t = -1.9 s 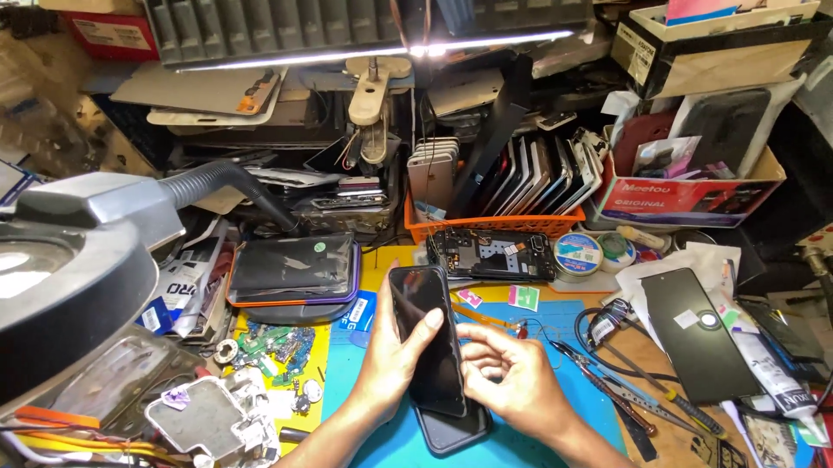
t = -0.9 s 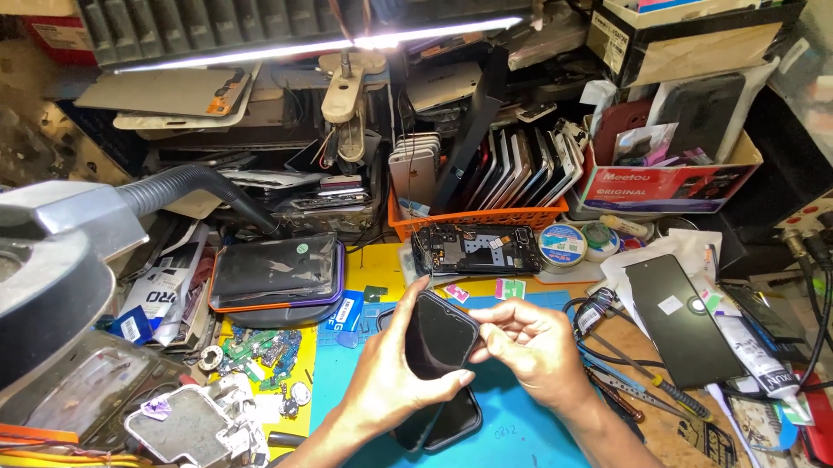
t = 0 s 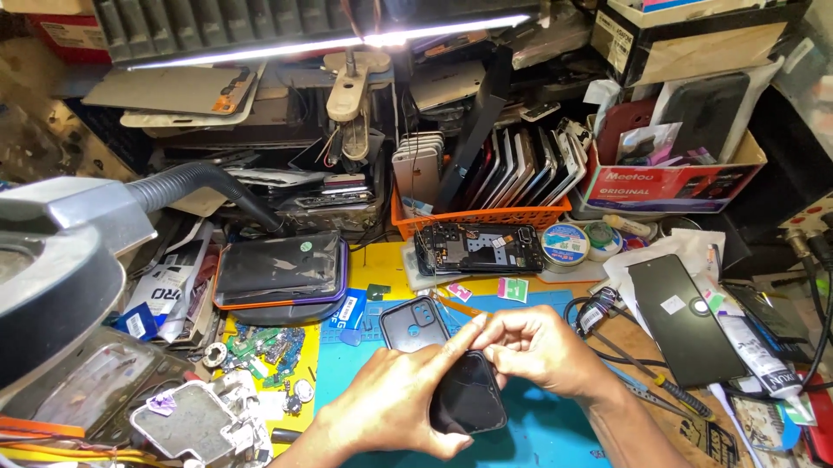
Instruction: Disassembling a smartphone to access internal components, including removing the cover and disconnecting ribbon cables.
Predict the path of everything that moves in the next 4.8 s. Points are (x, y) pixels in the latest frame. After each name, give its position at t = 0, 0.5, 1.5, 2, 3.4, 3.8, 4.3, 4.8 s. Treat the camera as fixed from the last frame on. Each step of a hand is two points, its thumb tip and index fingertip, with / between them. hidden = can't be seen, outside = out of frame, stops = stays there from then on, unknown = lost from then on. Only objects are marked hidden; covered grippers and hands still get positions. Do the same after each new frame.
black smartphone: (466, 394) (457, 357) (425, 314) (418, 309) (459, 327) (447, 332) (428, 324) (394, 311)
dark phone back cover: hidden hidden hidden hidden hidden hidden (453, 324) (470, 304)
left hand: (459, 441)/(480, 314) (472, 396)/(454, 277) (443, 339)/(388, 268) (445, 339)/(376, 267) (453, 381)/(434, 275) (463, 386)/(433, 273) (432, 362)/(430, 280) (387, 313)/(423, 283)
right hand: (485, 358)/(479, 354) (488, 330)/(474, 318) (460, 393)/(439, 317) (465, 379)/(440, 315) (511, 328)/(500, 296) (494, 330)/(490, 274) (466, 344)/(465, 287) (498, 309)/(496, 269)

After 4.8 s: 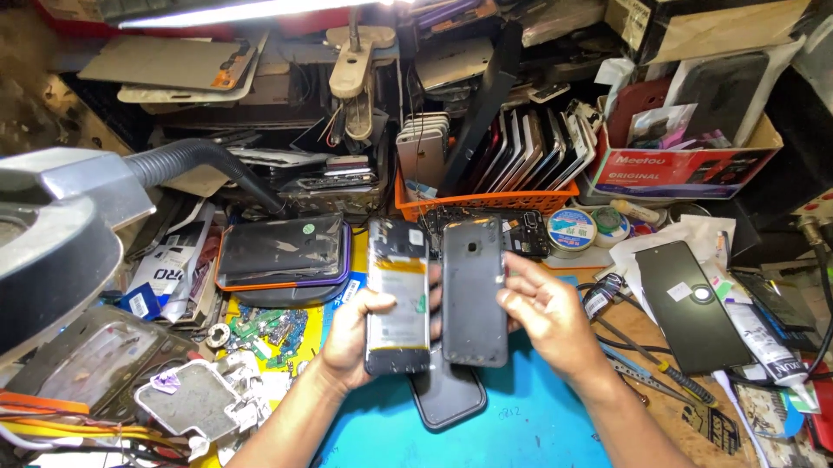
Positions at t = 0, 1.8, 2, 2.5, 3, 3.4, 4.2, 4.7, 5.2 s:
black smartphone: (397, 296) (397, 302) (401, 300) (394, 296) (394, 297) (376, 287) (377, 286) (365, 282) (369, 283)
dark phone back cover: (474, 291) (406, 364) stops
small precision screwdriver: (630, 373) (630, 373) (601, 361) (596, 361) (596, 368) (618, 386) (448, 363) (431, 352) (445, 328)
left hand: (390, 298)/(426, 269) (356, 259)/(437, 270) (359, 258)/(439, 269) (352, 254)/(432, 255) (352, 253)/(431, 257) (329, 249)/(411, 247) (332, 250)/(411, 261) (320, 248)/(400, 254) (325, 247)/(402, 257)
right hand: (502, 296)/(501, 256) (542, 394)/(547, 381) (598, 377)/(603, 356) (607, 381)/(596, 357) (594, 387)/(578, 353) (597, 390)/(599, 341) (428, 373)/(455, 368) (421, 370)/(426, 358) (401, 405)/(391, 371)

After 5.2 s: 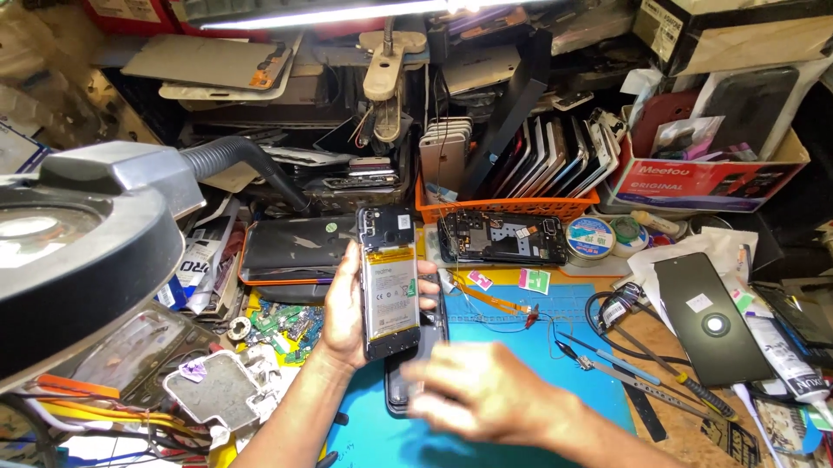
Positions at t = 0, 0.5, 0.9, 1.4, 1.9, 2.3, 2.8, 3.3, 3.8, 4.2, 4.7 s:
black smartphone: (391, 282) (404, 306) (398, 316) (394, 348) (383, 346) (385, 346) (382, 347) (376, 343) (384, 351) (389, 355) (394, 366)
small precision screwdriver: (472, 326) (493, 295) (490, 304) (447, 321) (450, 325) (452, 326) (449, 324) (450, 324) (444, 321) (438, 322) (434, 327)
left hand: (349, 245)/(424, 258) (383, 253)/(451, 271) (381, 259)/(449, 285) (396, 310)/(424, 322) (382, 303)/(419, 343) (381, 301)/(422, 348) (382, 300)/(422, 350) (367, 295)/(419, 319) (374, 295)/(435, 335) (385, 303)/(435, 352) (405, 323)/(407, 315)
right hand: (420, 403)/(410, 370) (476, 297)/(475, 283) (470, 307)/(469, 293) (448, 326)/(465, 337) (442, 327)/(461, 327) (437, 333)/(466, 327) (442, 329)/(465, 330) (445, 325)/(458, 323) (443, 326)/(443, 313) (437, 330)/(437, 315) (445, 337)/(454, 344)

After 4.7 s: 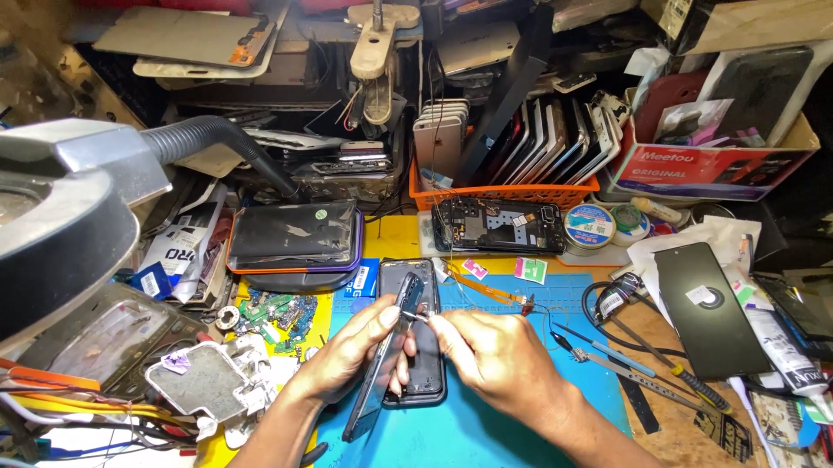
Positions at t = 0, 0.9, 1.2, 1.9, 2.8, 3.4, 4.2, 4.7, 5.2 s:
black smartphone: (384, 356) (377, 351) (378, 353) (383, 356) (374, 345) (364, 348) (370, 352) (363, 358) (370, 365)
small precision screwdriver: (423, 319) (440, 320) (441, 319) (432, 319) (469, 307) (458, 301) (450, 304) stops
left hand: (395, 313)/(398, 304) (386, 310)/(405, 297) (387, 310)/(402, 297) (396, 312)/(410, 308) (374, 290)/(430, 311) (360, 282)/(414, 345) (368, 295)/(412, 352) (362, 293)/(408, 352) (374, 297)/(411, 350)
right hand: (436, 328)/(444, 335) (424, 326)/(449, 315) (428, 326)/(449, 314) (428, 323)/(442, 313) (449, 302)/(449, 293) (453, 304)/(449, 296) (448, 307)/(450, 300) stops

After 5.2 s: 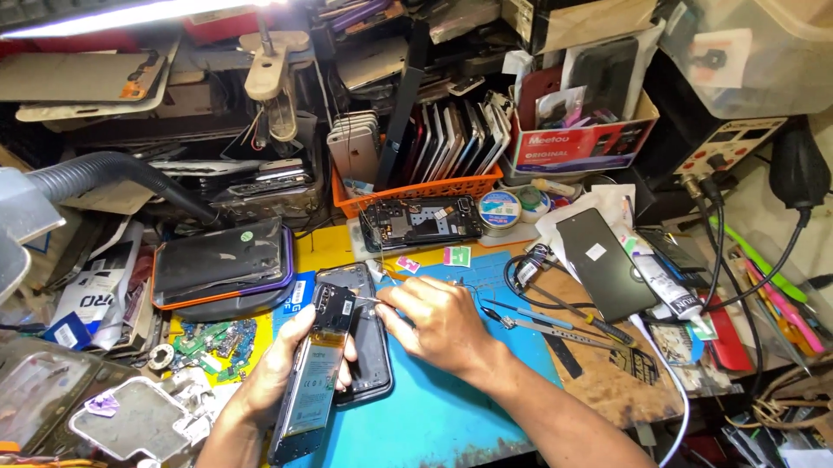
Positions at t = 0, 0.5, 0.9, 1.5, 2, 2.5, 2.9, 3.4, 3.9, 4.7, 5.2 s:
small precision screwdriver: (377, 302) (380, 304) (377, 307) (370, 314) (372, 315) (387, 320) (376, 317) (382, 316) (378, 315) (366, 318) (367, 316)
left hand: (310, 308)/(354, 352) (303, 307)/(352, 352) (293, 304)/(359, 314) (316, 327)/(345, 320) (316, 328)/(355, 315) (323, 324)/(349, 323) (317, 323)/(357, 320) (313, 317)/(358, 309) (302, 311)/(361, 307) (331, 329)/(359, 298) (328, 330)/(359, 297)
right hand: (379, 306)/(383, 298) (380, 308)/(383, 300) (378, 311)/(379, 303) (379, 320)/(380, 316) (379, 318)/(392, 319) (375, 327)/(397, 318) (380, 320)/(403, 324) (378, 318)/(389, 313) (370, 318)/(372, 310) (371, 322)/(378, 327) (365, 319)/(381, 323)

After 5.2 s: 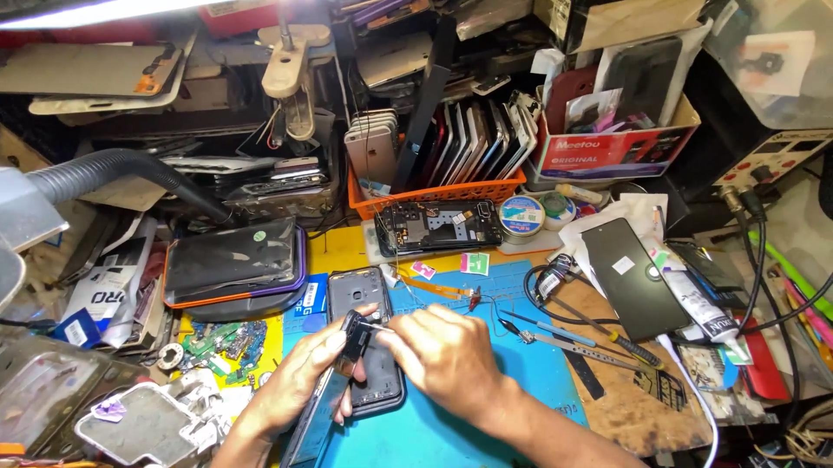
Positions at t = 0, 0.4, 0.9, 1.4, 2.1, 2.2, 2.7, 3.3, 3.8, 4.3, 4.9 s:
black smartphone: (329, 387) (328, 387) (331, 392) (321, 394) (316, 396) (315, 396) (320, 397) (307, 398) (318, 398) (326, 400) (332, 398)
small precision screwdriver: (383, 329) (392, 331) (383, 324) (395, 327) (389, 326) (389, 326) (384, 325) (381, 326) (366, 339) (366, 344) (374, 339)
left hand: (342, 342)/(373, 306) (339, 337)/(373, 305) (343, 338)/(373, 306) (333, 330)/(368, 305) (322, 324)/(371, 305) (323, 324)/(372, 305) (333, 327)/(376, 306) (316, 314)/(384, 309) (328, 323)/(380, 309) (342, 335)/(368, 296) (346, 332)/(369, 296)
right hand: (381, 332)/(397, 337) (385, 333)/(398, 327) (387, 328)/(409, 334) (385, 332)/(397, 325) (382, 331)/(386, 322) (382, 331)/(386, 324) (381, 330)/(383, 320) (382, 337)/(380, 322) (369, 348)/(368, 331) (374, 352)/(376, 342) (377, 343)/(396, 344)

